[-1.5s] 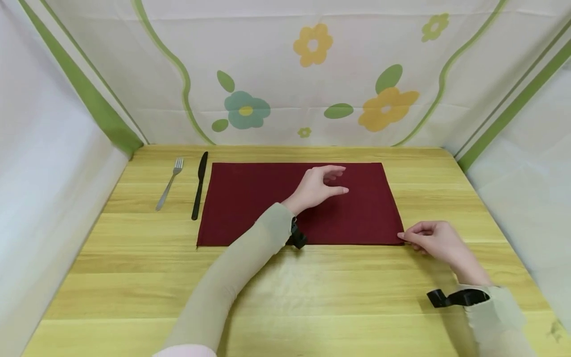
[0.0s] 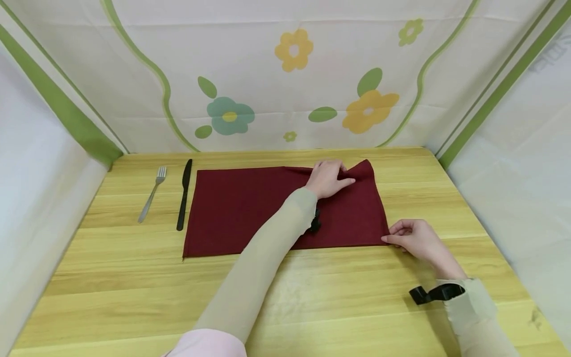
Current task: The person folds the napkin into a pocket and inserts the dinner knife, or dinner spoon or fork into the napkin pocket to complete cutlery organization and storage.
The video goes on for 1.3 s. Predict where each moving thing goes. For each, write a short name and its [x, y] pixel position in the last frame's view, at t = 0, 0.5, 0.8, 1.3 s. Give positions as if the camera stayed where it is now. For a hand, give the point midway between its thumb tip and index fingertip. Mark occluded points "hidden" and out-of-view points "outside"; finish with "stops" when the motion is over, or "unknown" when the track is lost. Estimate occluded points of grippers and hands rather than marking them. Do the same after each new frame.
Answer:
left hand: [352, 175] [368, 175] [368, 168] [344, 154]

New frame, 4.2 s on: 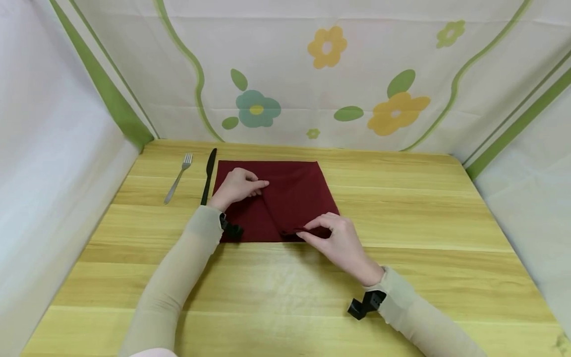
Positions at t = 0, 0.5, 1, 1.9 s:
left hand: [264, 187] [260, 160] [256, 159] [248, 153]

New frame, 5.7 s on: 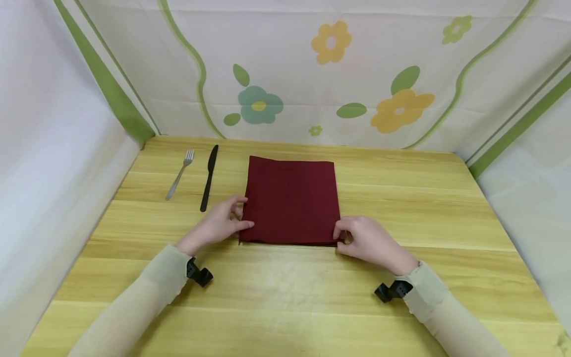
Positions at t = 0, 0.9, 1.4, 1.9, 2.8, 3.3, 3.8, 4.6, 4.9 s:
left hand: [248, 212] [243, 179] [252, 156] [254, 160] [255, 160] [255, 159] [253, 159] [253, 160] [252, 165]
right hand: [337, 245] [338, 202] [336, 161] [330, 165] [334, 164] [339, 186] [344, 220] [347, 235] [358, 222]

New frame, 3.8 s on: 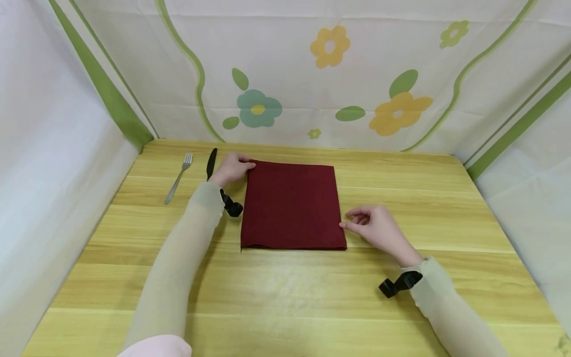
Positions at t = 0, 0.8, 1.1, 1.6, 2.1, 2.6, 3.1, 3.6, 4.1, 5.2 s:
dark red cloth napkin: [293, 205] [294, 205] [298, 206] [308, 202] [314, 199] [315, 197] [312, 198] stops
left hand: [253, 162] [253, 163] [252, 168] [252, 179] [255, 193] [257, 209] [260, 226] [260, 234] [256, 202] [308, 206]
right hand: [344, 223] [348, 238] [358, 225] [369, 200] [370, 182] [362, 167] [353, 156] [348, 153] [354, 145] [370, 187]

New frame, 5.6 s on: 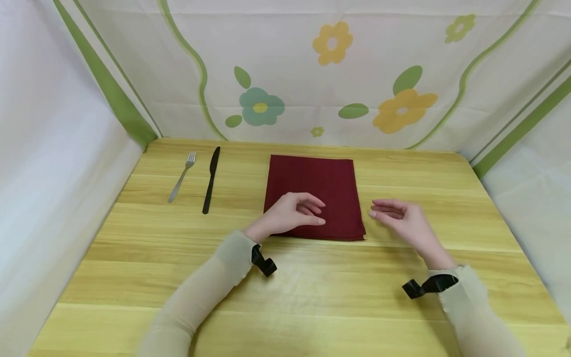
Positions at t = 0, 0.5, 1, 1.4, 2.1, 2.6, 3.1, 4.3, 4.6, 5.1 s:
left hand: [324, 215] [344, 228] [353, 234] [354, 227] [347, 223] [331, 202] [298, 179] [275, 146] [275, 145] [267, 141]
right hand: [374, 209] [368, 232] [364, 234] [356, 229] [355, 228] [360, 229] [360, 229] [360, 231] [360, 232] [377, 203]

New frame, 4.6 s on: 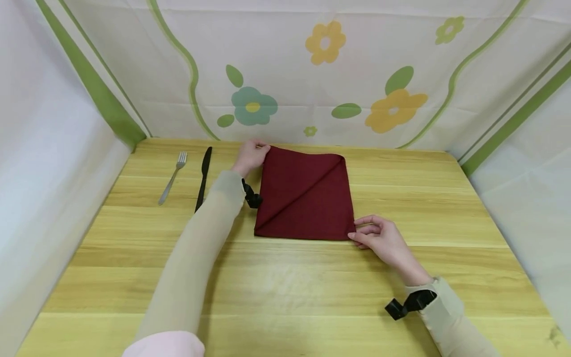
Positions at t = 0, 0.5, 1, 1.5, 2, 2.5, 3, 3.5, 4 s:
left hand: [268, 145] [260, 141] [252, 153] [254, 197] [259, 223] [257, 230] [255, 232] [253, 237] [253, 239]
right hand: [354, 231] [371, 202] [368, 162] [357, 151] [346, 153] [343, 157] stops

